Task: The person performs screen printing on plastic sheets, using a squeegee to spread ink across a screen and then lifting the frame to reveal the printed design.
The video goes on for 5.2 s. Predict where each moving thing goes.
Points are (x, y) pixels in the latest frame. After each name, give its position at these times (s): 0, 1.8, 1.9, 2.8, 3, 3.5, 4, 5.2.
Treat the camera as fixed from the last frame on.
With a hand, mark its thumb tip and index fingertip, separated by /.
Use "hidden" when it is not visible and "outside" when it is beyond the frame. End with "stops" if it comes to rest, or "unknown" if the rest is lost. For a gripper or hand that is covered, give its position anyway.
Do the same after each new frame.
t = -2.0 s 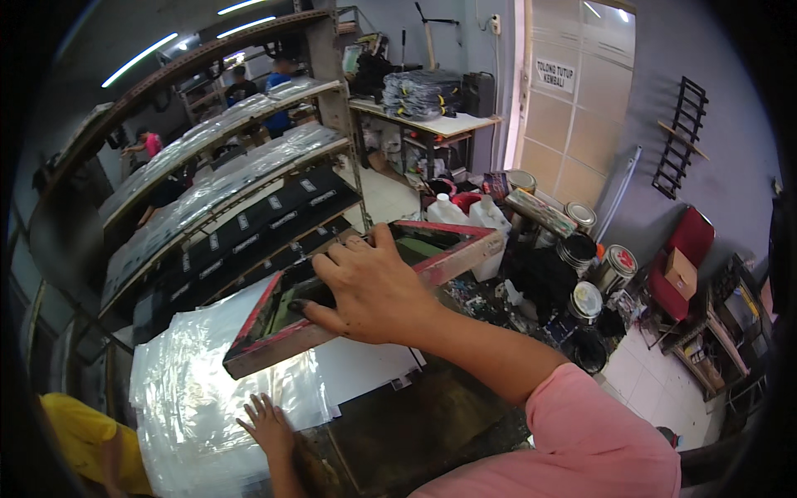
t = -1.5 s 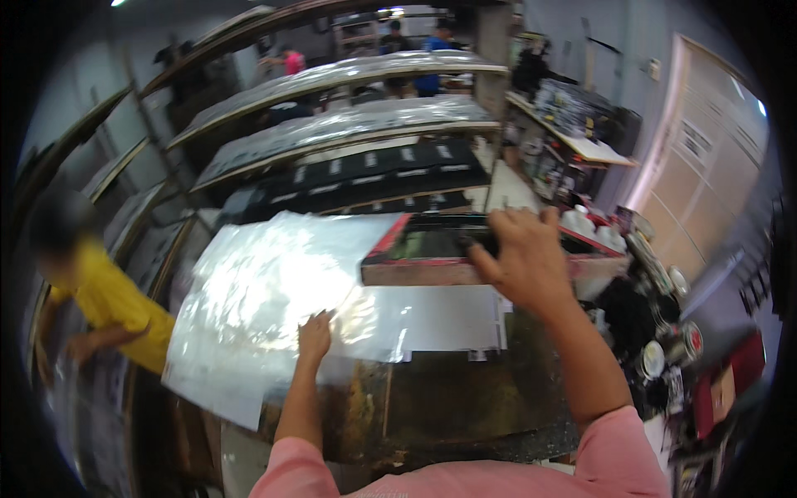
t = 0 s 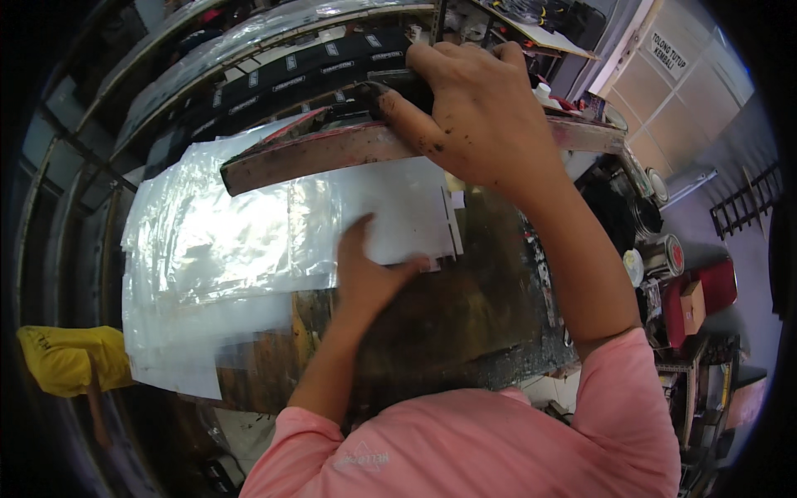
red wooden screen printing frame: (417, 124) (447, 125) (452, 121) (388, 121) (379, 127) (393, 117) (427, 137) (413, 198)
ink-stained squeegee: (417, 87) (431, 118) (428, 112) (427, 71) (429, 90) (431, 71) (415, 93) (430, 214)
clear plastic sheet: (342, 227) (339, 232) (341, 225) (176, 301) (176, 301) hidden hidden hidden
clear plastic sheet: hidden hidden hidden (255, 232) (260, 241) (256, 232) (345, 231) (268, 238)
left hand: (419, 254)/(374, 219) (361, 284)/(310, 255) (359, 280)/(310, 252) (277, 269)/(269, 258) (268, 260)/(260, 258) (327, 267)/(304, 247) (440, 302)/(414, 252) (348, 307)/(306, 260)
right hand: (392, 98)/(427, 75) (401, 126)/(435, 101) (398, 117)/(433, 93) (413, 77)/(436, 52) (415, 88)/(440, 63) (402, 77)/(433, 54) (390, 99)/(432, 80) (443, 219)/(427, 183)

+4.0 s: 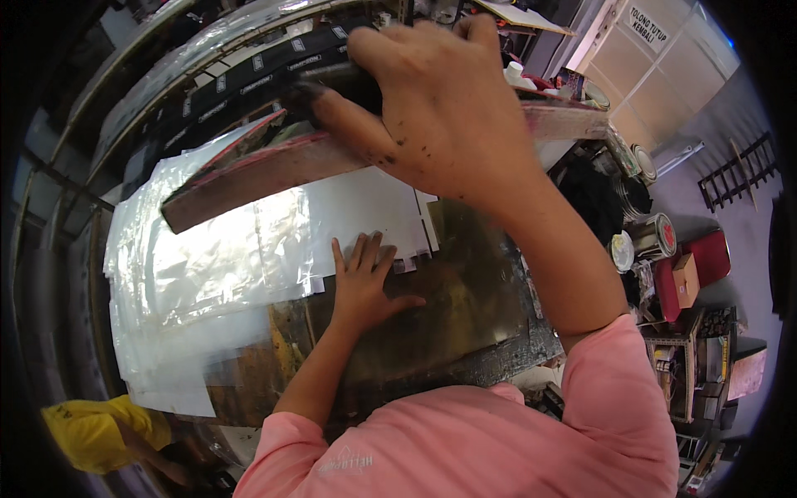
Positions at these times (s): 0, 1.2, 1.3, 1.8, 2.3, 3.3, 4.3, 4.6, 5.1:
red wooden screen printing frame: (374, 137) (378, 198) (384, 201) (386, 213) (387, 204) (287, 148) (333, 141) (360, 137) (353, 124)
ink-stained squeegee: (355, 87) (397, 214) (391, 180) (369, 149) (394, 254) (362, 91) (351, 96) (339, 87) (335, 74)
clear plastic sheet: (318, 234) (237, 251) (237, 251) (237, 251) (237, 251) (180, 304) hidden hidden hidden
clear plastic sheet: hidden hidden hidden hidden hidden (207, 259) (244, 254) (320, 226) (321, 224)
left hand: (420, 301)/(389, 250) (321, 319)/(276, 272) (337, 332)/(293, 295) (345, 346)/(305, 315) (337, 331)/(294, 297) (167, 314)/(146, 305) (380, 294)/(342, 245) (436, 296)/(409, 240) (407, 279)/(372, 226)
right hand: (324, 99)/(375, 70) (412, 218)/(391, 181) (408, 187)/(392, 155) (378, 148)/(371, 140) (398, 270)/(397, 251) (368, 90)/(379, 32) (319, 108)/(361, 65) (308, 96)/(379, 76) (315, 93)/(368, 63)

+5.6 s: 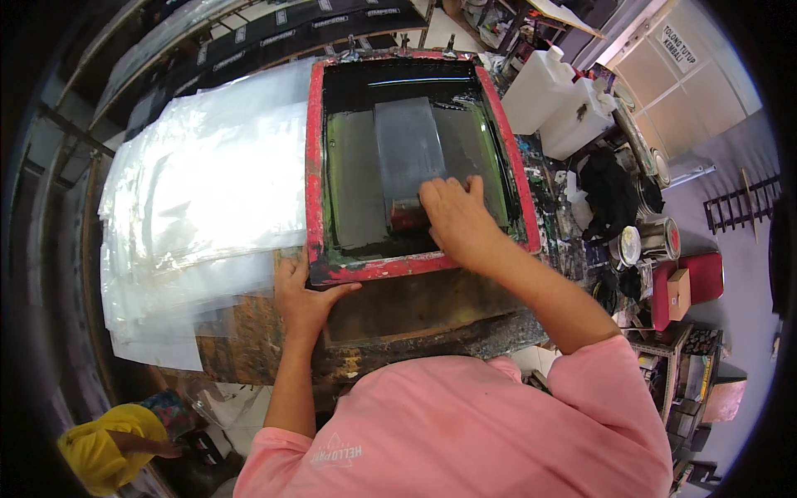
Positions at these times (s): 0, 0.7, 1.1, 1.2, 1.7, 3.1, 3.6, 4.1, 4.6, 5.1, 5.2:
red wooden screen printing frame: (417, 164) (417, 165) (431, 127) (424, 101) (356, 35) (428, 67) (454, 60) (410, 73) (414, 160) (409, 170) (408, 171)
ink-stained squeegee: (423, 214) (406, 96) (456, 153) (457, 74) outside (440, 8) (442, 1) (448, 20) (420, 146) (400, 107) (401, 137)
clear plastic sheet: (259, 193) (259, 193) (259, 193) (259, 193) (322, 167) hidden hidden hidden hidden hidden hidden
clear plastic sheet: hidden hidden hidden hidden hidden (329, 176) (339, 180) (321, 171) (256, 194) stops
left hand: (354, 287)/(308, 246) (354, 301)/(304, 253) (317, 236)/(251, 188) (331, 218)/(266, 169) (270, 195)/(239, 178) (428, 248)/(390, 190) (457, 268)/(429, 207) (448, 241)/(411, 192) (351, 292)/(306, 249) (350, 303)/(312, 264) (349, 301)/(311, 263)
right hand: (440, 216)/(430, 200) (418, 107)/(407, 84) (437, 169)/(465, 132) (439, 84)/(477, 60) outside outside/(474, 3) (435, 9)/(482, 14) (444, 25)/(476, 16) (432, 156)/(425, 126) (409, 108)/(402, 98) (413, 136)/(406, 126)

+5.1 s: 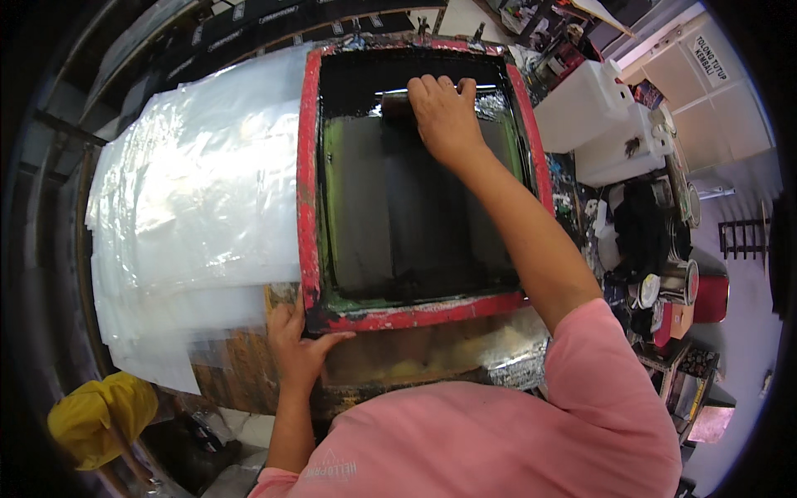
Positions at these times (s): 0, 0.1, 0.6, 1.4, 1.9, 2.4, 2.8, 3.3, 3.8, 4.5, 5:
red wooden screen printing frame: (421, 184) (420, 186) (431, 192) (332, 101) (405, 111) (452, 123) (491, 148) (480, 136) (431, 184) (425, 181) (408, 134)
ink-stained squeegee: (413, 107) (414, 146) (435, 270) (513, 27) (497, 47) (488, 51) (458, 14) (462, 23) (438, 253) (420, 111) (510, 125)
clear plastic sheet: (249, 218) (249, 218) (249, 218) (216, 240) (142, 312) (142, 312) (142, 312) (142, 312) hidden hidden hidden
clear plastic sheet: hidden hidden hidden hidden (239, 196) (261, 187) (337, 199) (335, 193) (243, 211) (243, 211) (310, 210)
left hand: (350, 334)/(307, 293) (348, 332)/(306, 292) (337, 312)/(297, 273) (206, 247)/(175, 236) (244, 231)/(230, 225) (374, 272)/(327, 215) (464, 295)/(436, 228) (431, 268)/(383, 210) (354, 320)/(303, 272) (356, 332)/(295, 283) (359, 266)/(274, 220)
right hand: (424, 108)/(417, 96) (428, 146)/(421, 133) (429, 279)/(448, 253) (537, 27)/outside (496, 48)/outside (464, 51)/outside (438, 35)/(540, 39) (437, 41)/outside (456, 260)/(448, 243) (442, 124)/(425, 88) (512, 148)/(560, 92)

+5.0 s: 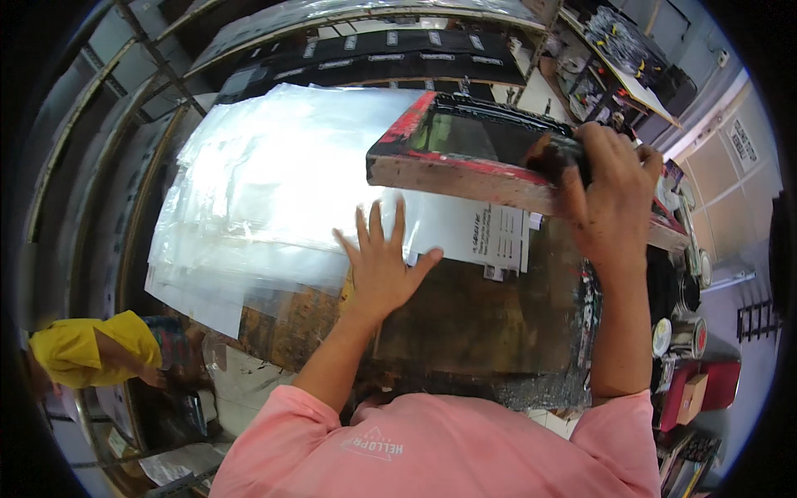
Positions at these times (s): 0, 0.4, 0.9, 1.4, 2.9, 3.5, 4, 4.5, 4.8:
red wooden screen printing frame: (517, 156) (497, 116) (514, 132) (518, 108) (540, 139) (537, 145) (516, 205) (495, 223) (493, 225)
ink-stained squeegee: (563, 159) (586, 100) (580, 117) (586, 85) (573, 101) (571, 110) (520, 212) (498, 143) (494, 210)
clear plastic sheet: (411, 212) (387, 200) (217, 214) (220, 210) hidden hidden hidden hidden hidden
clear plastic sheet: hidden hidden (337, 193) (331, 182) (419, 199) (418, 199) (355, 196) stops
left hand: (439, 260)/(385, 206) (365, 210)/(333, 182) (291, 215)/(279, 204) (386, 240)/(369, 210) (512, 308)/(496, 263) (510, 306)/(494, 265) (429, 276)/(381, 206) (414, 324)/(383, 269) (411, 323)/(381, 270)
right hand: (563, 170)/(586, 146) (600, 100)/(605, 77) (584, 114)/(602, 88) (589, 104)/(603, 75) (570, 108)/(595, 115) (566, 107)/(598, 123) (540, 225)/(543, 181) (505, 147)/(501, 132) (503, 207)/(498, 196)

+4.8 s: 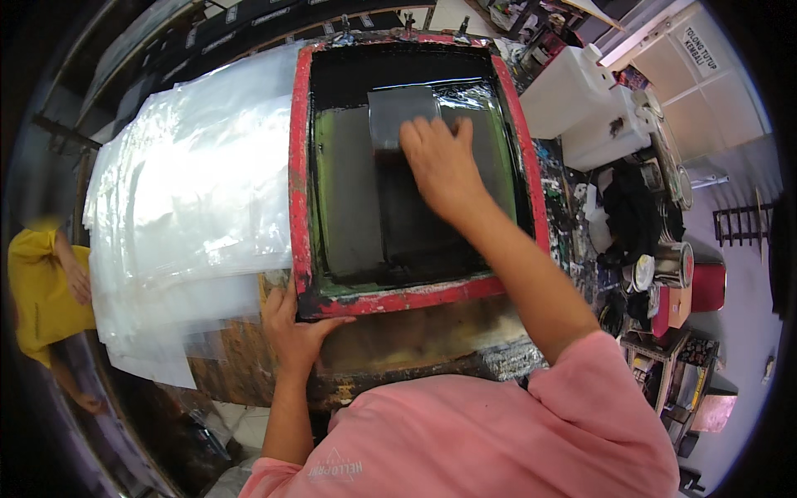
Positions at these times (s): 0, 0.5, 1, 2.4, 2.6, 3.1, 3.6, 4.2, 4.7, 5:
red wooden screen printing frame: (413, 177) (412, 168) (336, 33) (414, 88) (407, 87) (408, 78) (421, 81) (472, 123) (447, 114) (433, 174)
ink-stained squeegee: (408, 159) (446, 241) outside (464, 13) (452, 6) (460, 13) (447, 14) (438, 31) (434, 2) (429, 182)
clear plastic sheet: (243, 209) (243, 209) (280, 188) (75, 361) (75, 361) (75, 361) (75, 361) hidden hidden hidden
clear plastic sheet: hidden hidden hidden (226, 194) (215, 195) (215, 191) (195, 192) (326, 187) (334, 194) (199, 235)
left hand: (348, 318)/(295, 272) (337, 300)/(268, 235) (305, 210)/(241, 183) (250, 219)/(224, 203) (278, 238)/(235, 199) (226, 204)/(218, 205) (169, 177)/(175, 184) (451, 260)/(415, 190) (451, 264)/(427, 198) (317, 288)/(257, 212)
right hand: (420, 153)/(410, 141) (426, 256)/(457, 223) outside (447, 12)/outside (443, 12)/outside (435, 2)/outside (407, 12)/outside (401, 25)/(480, 12) (392, 9)/outside (437, 193)/(450, 143)

